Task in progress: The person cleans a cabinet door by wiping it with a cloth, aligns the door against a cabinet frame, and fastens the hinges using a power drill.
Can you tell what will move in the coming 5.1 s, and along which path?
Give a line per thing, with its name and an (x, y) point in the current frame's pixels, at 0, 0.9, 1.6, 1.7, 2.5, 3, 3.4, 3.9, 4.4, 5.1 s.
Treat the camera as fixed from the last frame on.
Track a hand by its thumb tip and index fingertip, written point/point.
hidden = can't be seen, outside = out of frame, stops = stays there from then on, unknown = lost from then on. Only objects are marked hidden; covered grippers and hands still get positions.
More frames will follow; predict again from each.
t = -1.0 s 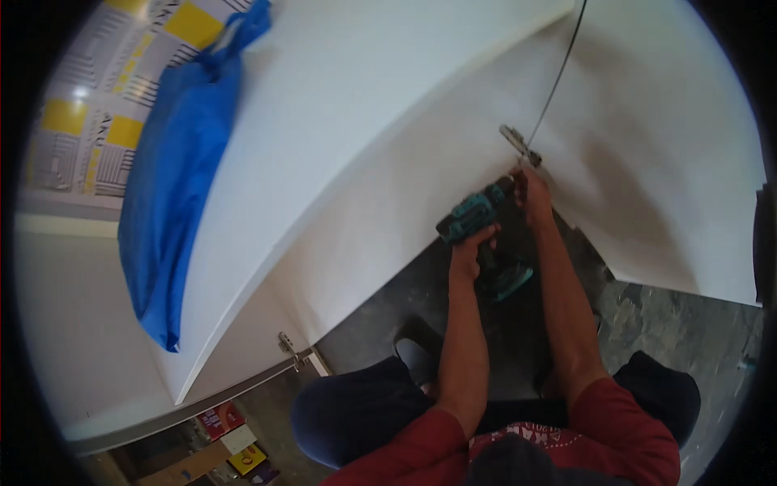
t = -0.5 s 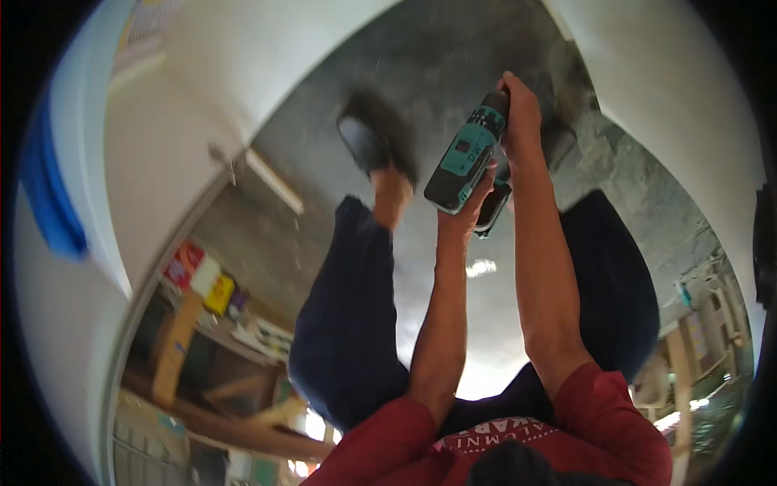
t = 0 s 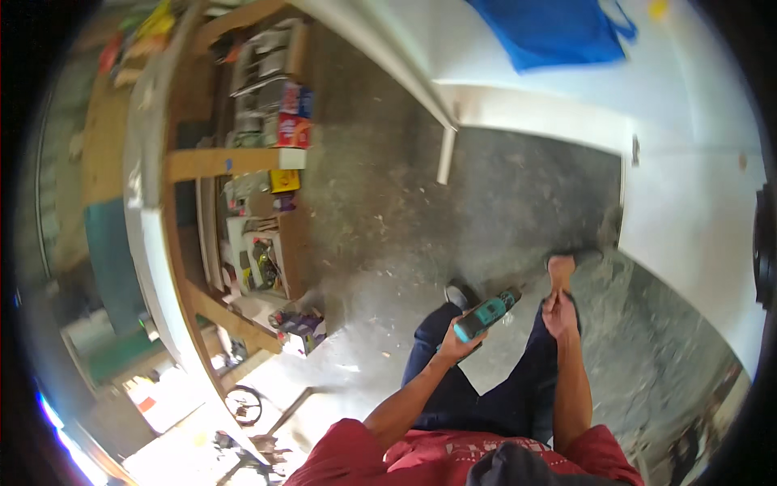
teal cordless drill: (484, 316) (225, 287) (105, 102) (106, 94) (140, 56) stops
small clear plastic bag of screws: hidden (144, 203) (144, 203) (144, 203) (144, 203) (144, 203) (145, 202) (140, 122) (142, 97) (143, 86)
left hand: (482, 333)/(478, 319) (242, 294)/(237, 274) (113, 98)/(106, 102) (113, 89)/(104, 96) (148, 52)/(136, 63) (128, 193)/(128, 200) (145, 204)/(151, 207) (140, 128)/(146, 127) (146, 100)/(152, 97) (146, 94)/(153, 91)
right hand: (551, 291)/(547, 298) (526, 277)/(527, 281) (392, 77)/(401, 78) (407, 96)/(416, 99) outside outside (205, 29)/(214, 20) (132, 101)/(134, 107) (142, 90)/(144, 96) (147, 82)/(148, 80)

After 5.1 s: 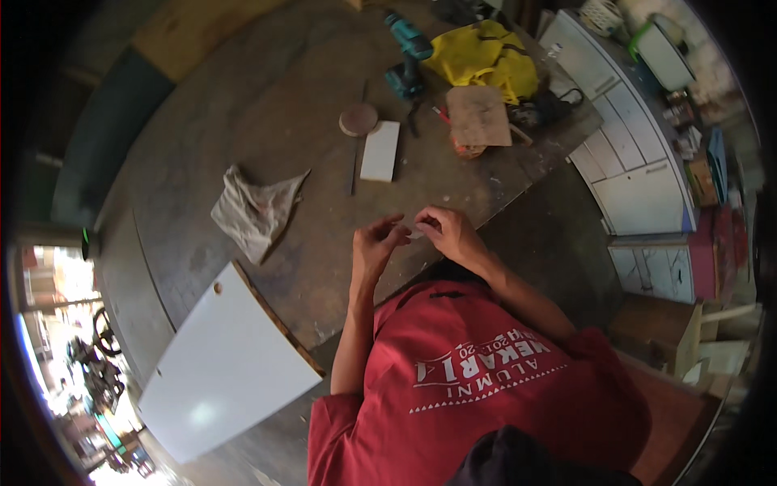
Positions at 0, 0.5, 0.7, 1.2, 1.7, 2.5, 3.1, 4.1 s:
small clear plastic bag of screws: (415, 231) (413, 221) (418, 232) (431, 217) (480, 181) hidden hidden hidden
left hand: (400, 227)/(401, 218) (403, 222)/(403, 212) (408, 225)/(409, 217) (417, 219)/(415, 217) (454, 189)/(454, 185) (461, 326)/(451, 325) (439, 361)/(436, 358) (459, 414)/(460, 409)
right hand: (421, 229)/(421, 218) (424, 229)/(424, 223) (424, 224)/(425, 221) (447, 214)/(451, 212) (488, 173)/(493, 166) (490, 9)/(480, 7) (403, 345)/(402, 343) outside

